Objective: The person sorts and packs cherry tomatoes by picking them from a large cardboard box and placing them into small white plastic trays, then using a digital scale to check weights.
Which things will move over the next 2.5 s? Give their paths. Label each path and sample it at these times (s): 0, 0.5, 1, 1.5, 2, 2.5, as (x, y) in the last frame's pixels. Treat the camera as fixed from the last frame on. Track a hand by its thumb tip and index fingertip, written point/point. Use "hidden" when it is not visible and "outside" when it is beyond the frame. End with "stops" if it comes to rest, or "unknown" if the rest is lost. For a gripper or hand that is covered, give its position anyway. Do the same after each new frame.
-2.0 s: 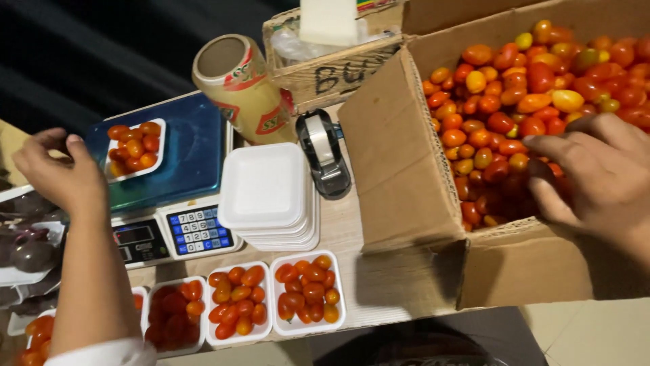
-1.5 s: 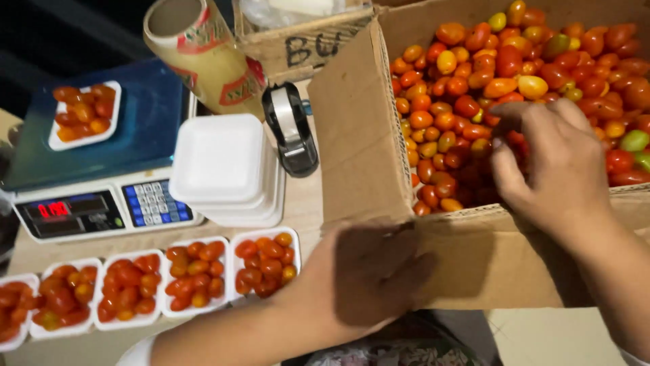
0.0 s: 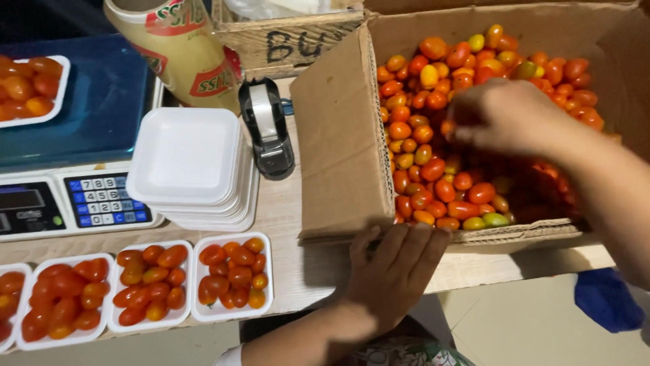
left hand: (430, 251)/(444, 231) (437, 239)/(444, 228) (438, 241)/(443, 227) (434, 244)/(443, 227) (429, 249)/(446, 228) (428, 239)/(448, 222)
right hand: (455, 135)/(458, 120) (520, 57)/(530, 53) (437, 171)/(436, 142) (456, 151)/(454, 141) (436, 163)/(467, 149) (481, 142)/(463, 127)

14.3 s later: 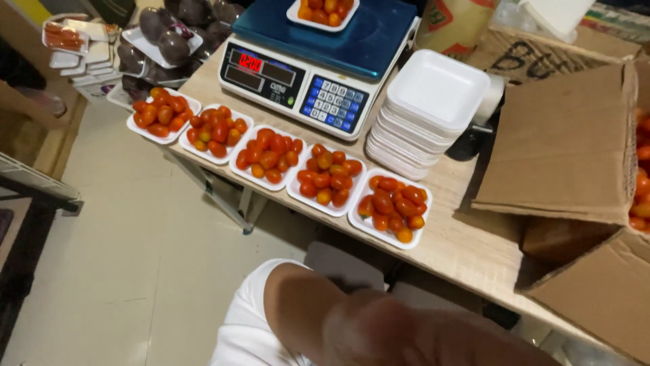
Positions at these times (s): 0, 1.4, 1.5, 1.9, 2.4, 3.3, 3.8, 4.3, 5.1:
white tray filled with cherry tomatoes: (323, 10) (323, 10) (323, 10) (340, 26) (341, 24) (323, 8) outside outside outside
digital scale with blue platform: (315, 56) (315, 56) (315, 56) (315, 56) (315, 56) (315, 56) (328, 63) (335, 58) (352, 46)

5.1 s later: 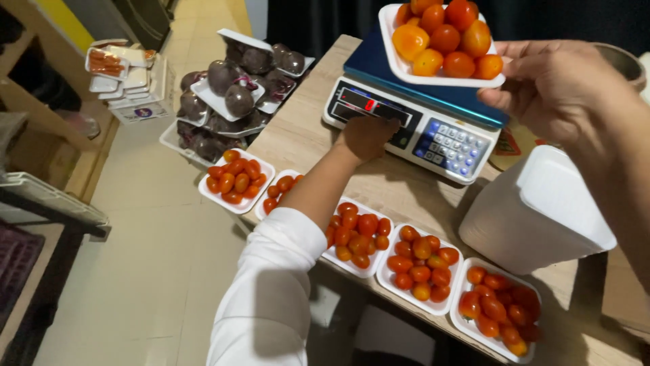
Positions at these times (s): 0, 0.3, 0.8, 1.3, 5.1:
white tray filled with cherry tomatoes: (442, 42) (357, 68) (292, 123) (290, 130) hidden
empty white plastic tray: (564, 198) (564, 198) hidden hidden outside
left hand: (381, 149)/(395, 123) (297, 128)/(286, 123) (238, 333)/(231, 330) (260, 352)/(255, 347) outside/(649, 160)
right hand: (503, 68)/(487, 54) (404, 85)/(396, 77) (328, 137)/(324, 126) (327, 146)/(323, 133) outside

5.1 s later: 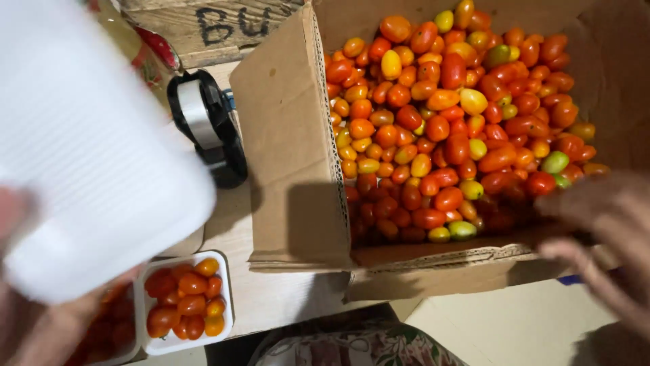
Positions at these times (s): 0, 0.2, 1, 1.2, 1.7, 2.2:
empty white plastic tray: (86, 153) (235, 102) (414, 83) (439, 96) (389, 58) (375, 64)
orange cherry tomato: hidden hidden (513, 48) (490, 54) (508, 34) hidden
left hand: (15, 192)/(74, 142) (241, 127)/(266, 86) (382, 81)/(383, 72) (402, 83)/(412, 82) (348, 54)/(349, 30) (340, 65)/(344, 42)
right hand: (548, 253)/(543, 201) (470, 167)/(457, 140) (538, 30)/(501, 59) (510, 50)/(486, 56) (524, 30)/(525, 48) (429, 187)/(421, 167)

